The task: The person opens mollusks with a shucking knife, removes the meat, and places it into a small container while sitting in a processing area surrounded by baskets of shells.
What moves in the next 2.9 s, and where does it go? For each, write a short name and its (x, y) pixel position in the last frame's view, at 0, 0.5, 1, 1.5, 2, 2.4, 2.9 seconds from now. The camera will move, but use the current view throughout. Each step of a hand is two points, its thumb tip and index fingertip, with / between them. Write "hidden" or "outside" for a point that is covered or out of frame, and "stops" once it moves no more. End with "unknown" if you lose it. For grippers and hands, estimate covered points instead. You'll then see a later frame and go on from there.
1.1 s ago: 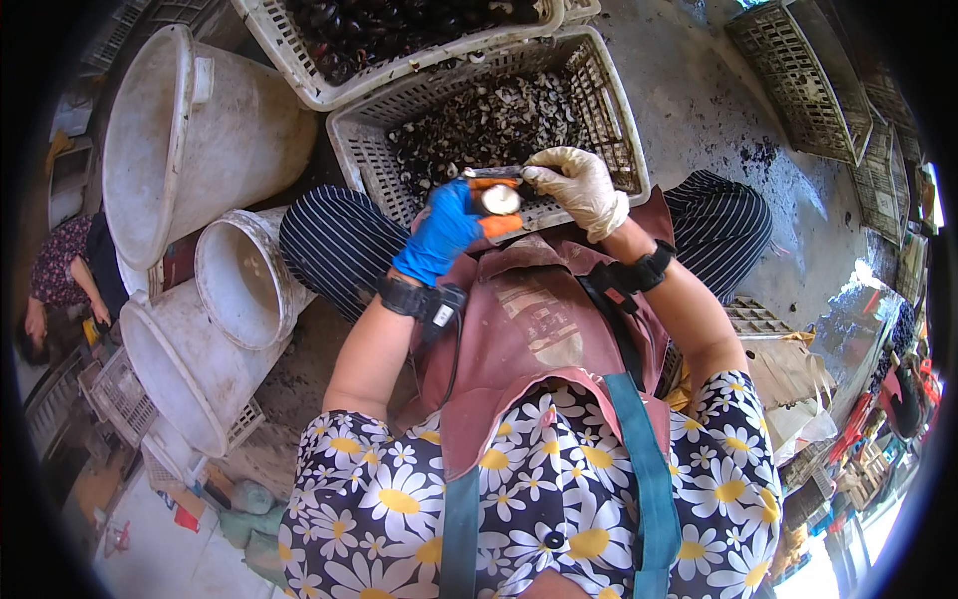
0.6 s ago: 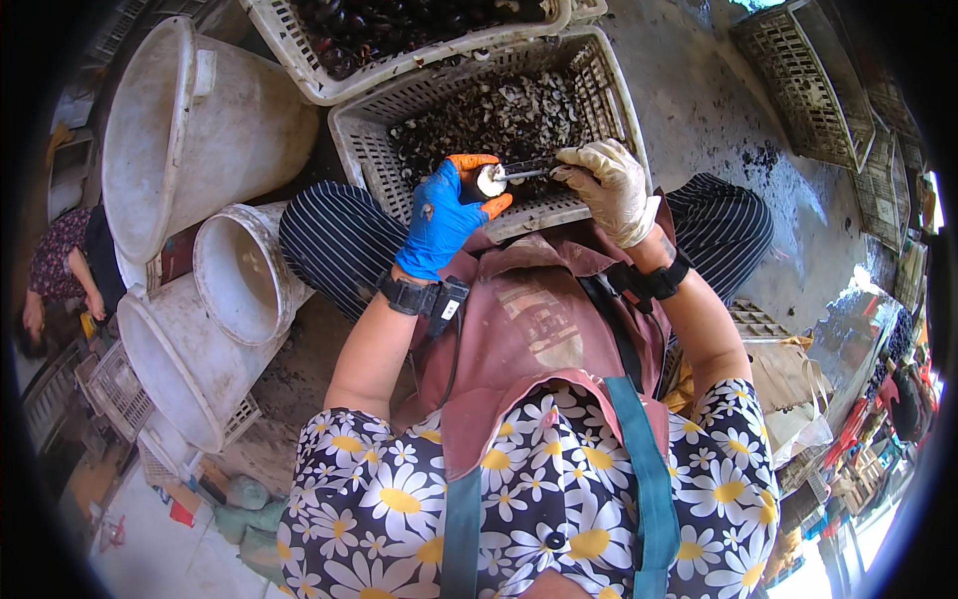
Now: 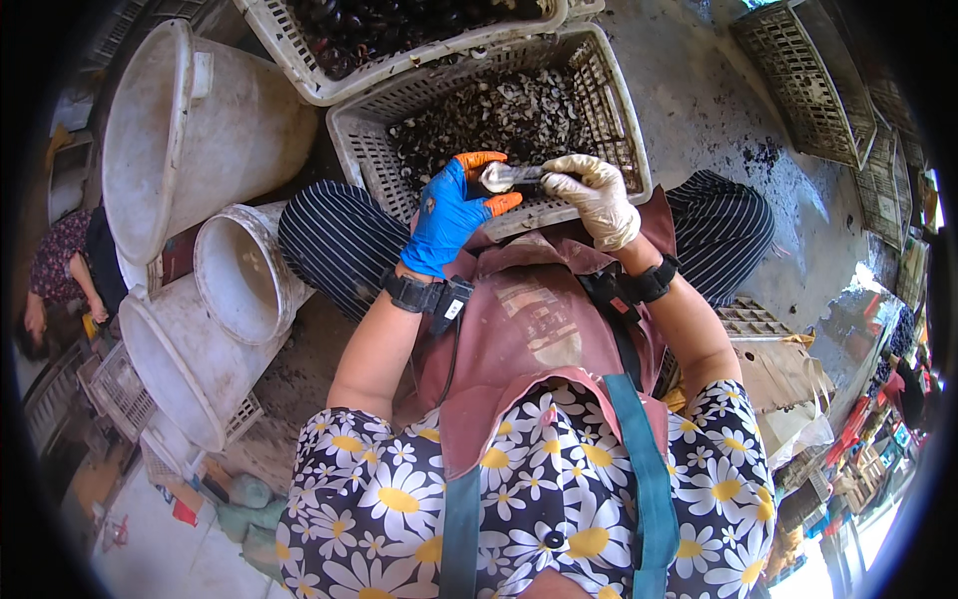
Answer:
round white water chestnut with dark skin: (494, 178) (488, 177) (497, 175) (498, 174) (501, 186) (503, 183) (508, 194)
small metal peeling knife: (522, 175) (534, 176) (527, 156) (531, 157) (545, 156) (526, 164) (544, 162)
left hand: (516, 199)/(504, 162) (504, 188)/(490, 154) (513, 193)/(506, 156) (500, 176)/(507, 157) (504, 185)/(509, 162) (504, 188)/(510, 173) (506, 193)/(516, 175)
right hand: (548, 187)/(545, 175) (563, 176)/(566, 162) (551, 167)/(548, 160) (558, 168)/(558, 157) (562, 165)/(566, 156) (555, 172)/(559, 164) (558, 171)/(560, 162)

